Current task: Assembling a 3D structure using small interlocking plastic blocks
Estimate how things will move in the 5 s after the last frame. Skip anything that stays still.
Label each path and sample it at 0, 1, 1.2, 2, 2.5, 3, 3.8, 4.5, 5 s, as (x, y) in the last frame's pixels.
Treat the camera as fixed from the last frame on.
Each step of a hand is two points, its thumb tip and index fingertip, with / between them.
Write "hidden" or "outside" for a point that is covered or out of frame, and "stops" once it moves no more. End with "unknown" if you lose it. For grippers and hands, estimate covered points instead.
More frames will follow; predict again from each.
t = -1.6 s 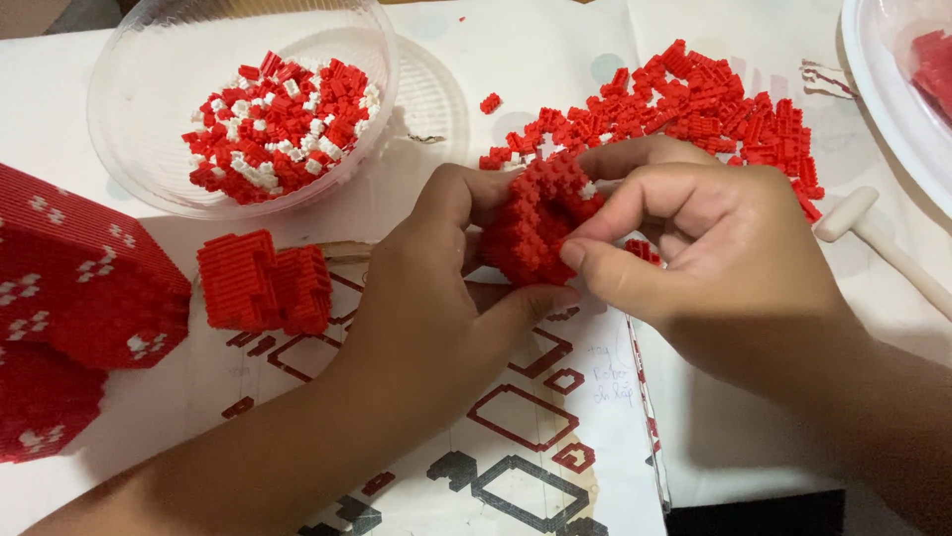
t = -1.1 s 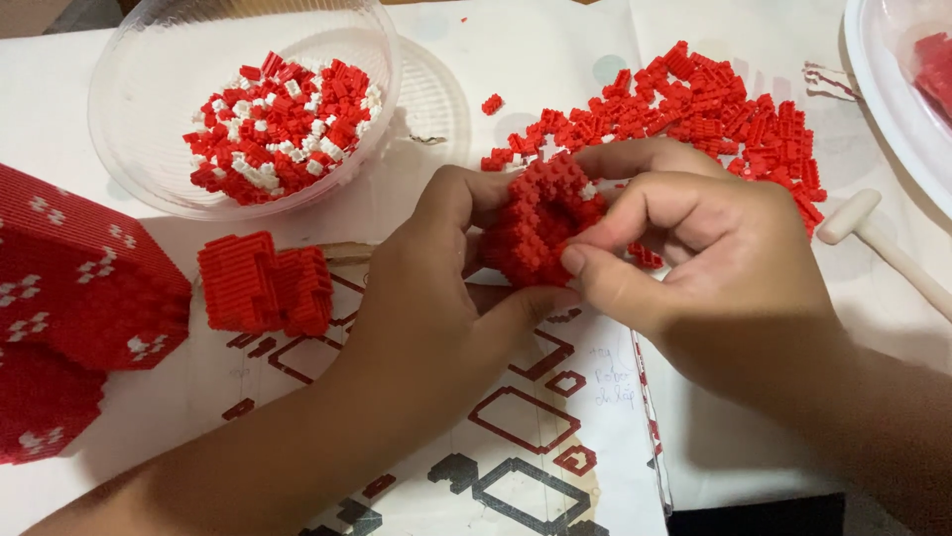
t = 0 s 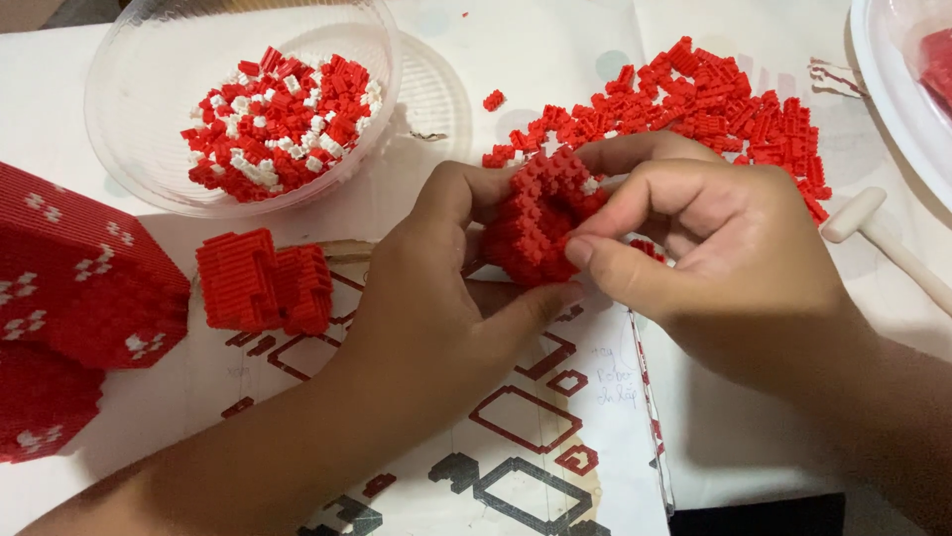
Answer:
hollow red block assembly with a white brick: (541, 216) (526, 229) (525, 230) (530, 256) (530, 242) (570, 275) (643, 302) (631, 326) (632, 322)
small red brick: hidden (651, 135) (650, 146) (599, 177) (596, 179) hidden hidden hidden hidden
left hand: (578, 287)/(532, 199) (542, 290)/(538, 181) (543, 289)/(530, 185) (565, 314)/(575, 191) (566, 277)/(588, 188) (568, 333)/(562, 249) (595, 378)/(577, 306) (613, 423)/(616, 256) (609, 407)/(593, 235)
right hand: (579, 253)/(586, 258) (659, 137)/(630, 61) (666, 136)/(620, 147) (627, 171)/(605, 174) (618, 173)/(598, 172) (704, 123)/(641, 147) (654, 408)/(694, 182) (645, 442)/(661, 217) (655, 429)/(657, 221)

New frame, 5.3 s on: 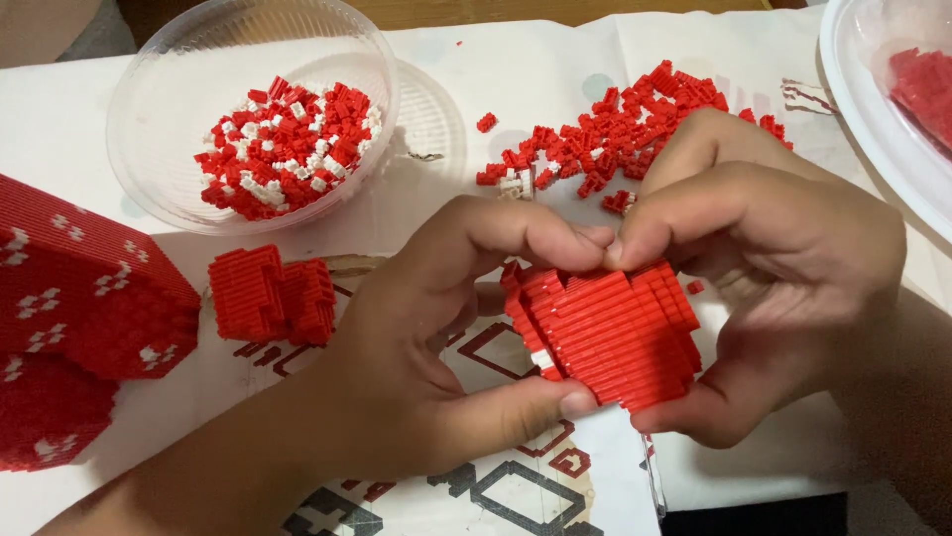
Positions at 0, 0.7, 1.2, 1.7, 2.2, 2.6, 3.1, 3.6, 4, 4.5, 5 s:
hollow red block assembly with a white brick: (607, 331) (621, 303) (553, 266) (551, 254) (560, 335) (544, 339) (544, 307) (539, 321) (551, 300) (560, 339) (555, 347)
small red brick: hidden (716, 190) (644, 179) (649, 187) (619, 225) (649, 175) (664, 215) (650, 243) (639, 265) (625, 292) hidden
left hand: (585, 409)/(575, 260) (594, 389)/(565, 161) (565, 298)/(542, 205) (585, 347)/(546, 174) (607, 479)/(607, 232) (604, 452)/(546, 261) (591, 383)/(571, 200) (620, 381)/(552, 185) (619, 425)/(562, 202) (614, 451)/(581, 262) (609, 407)/(587, 269)
right hand: (637, 429)/(622, 247) (701, 342)/(631, 188) (627, 235)/(573, 177) (602, 254)/(591, 214) (607, 309)/(586, 268) (668, 183)/(583, 188) (669, 216)/(683, 179) (599, 357)/(571, 285) (636, 283)/(645, 258) (643, 313)/(638, 283) (615, 394)/(578, 363)

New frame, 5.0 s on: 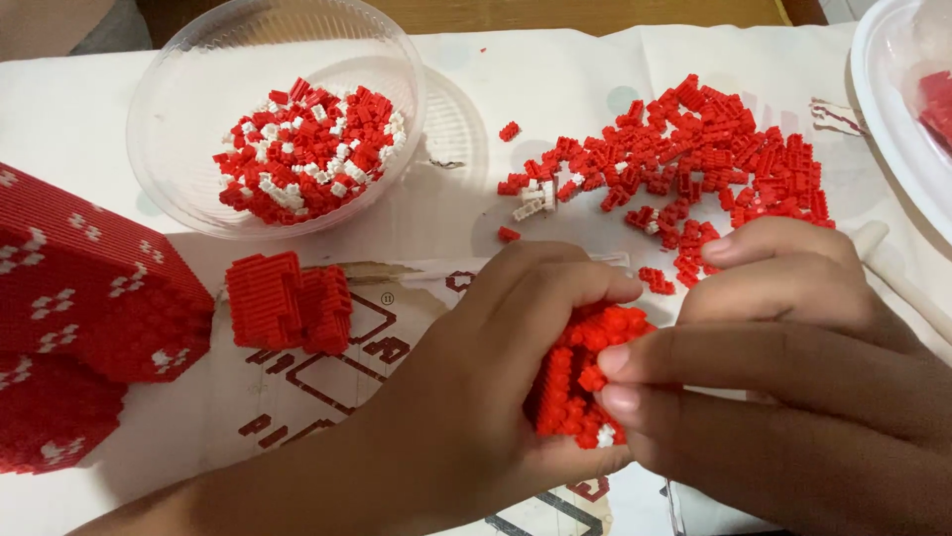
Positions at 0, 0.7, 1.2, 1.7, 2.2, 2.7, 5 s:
hollow red block assembly with a white brick: (589, 375) (592, 374) (507, 255) (530, 276) (589, 359) (596, 368) (609, 370)
left hand: (644, 440)/(629, 296) (662, 456)/(628, 298) (593, 305)/(497, 184) (609, 335)/(533, 205) (641, 411)/(616, 281) (642, 472)/(631, 288) (599, 407)/(635, 295)
right hand: (652, 427)/(614, 393) (656, 406)/(618, 367) (606, 339)/(630, 328) (623, 305)/(607, 317) (638, 409)/(618, 392) (626, 371)/(634, 373) unknown

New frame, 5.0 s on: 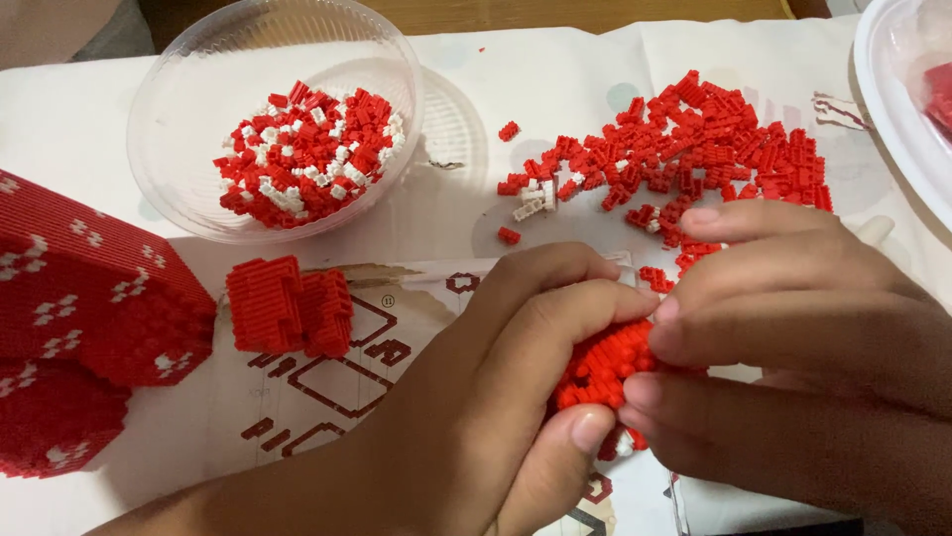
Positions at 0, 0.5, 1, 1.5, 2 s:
left hand: (600, 414)/(636, 298) (600, 416)/(646, 301) (597, 406)/(632, 288) (600, 405)/(635, 276) (603, 402)/(631, 273)

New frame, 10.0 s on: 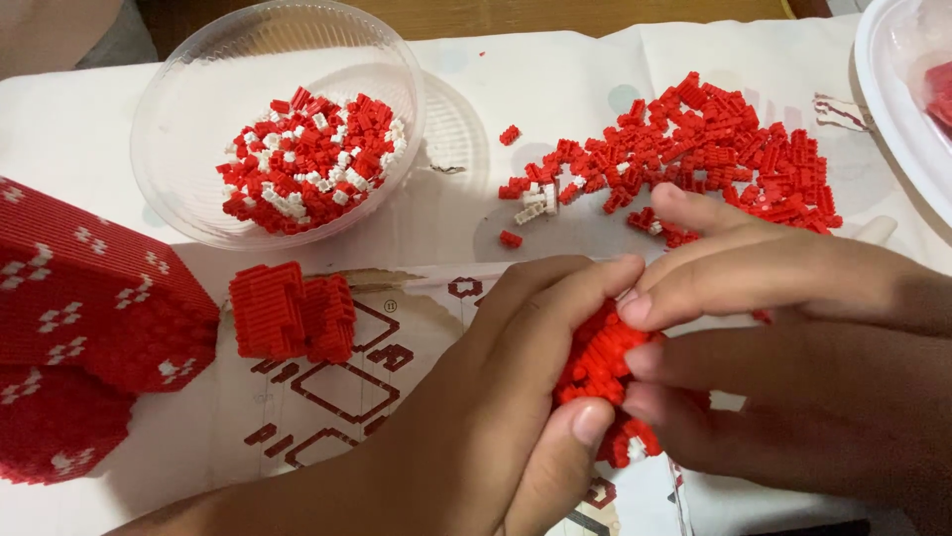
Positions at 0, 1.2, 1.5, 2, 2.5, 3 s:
hollow red block assembly with a white brick: (607, 381) (626, 410) (618, 393) (608, 389) (594, 372) (596, 352)
left hand: (602, 405)/(628, 269) (611, 426)/(639, 265) (608, 414)/(634, 266) (600, 415)/(634, 270) (577, 335)/(617, 257) (592, 342)/(604, 248)
right hand: (640, 392)/(633, 361) (636, 397)/(619, 351) (633, 373)/(616, 343) (635, 405)/(632, 369) (591, 316)/(598, 303) (643, 329)/(638, 309)

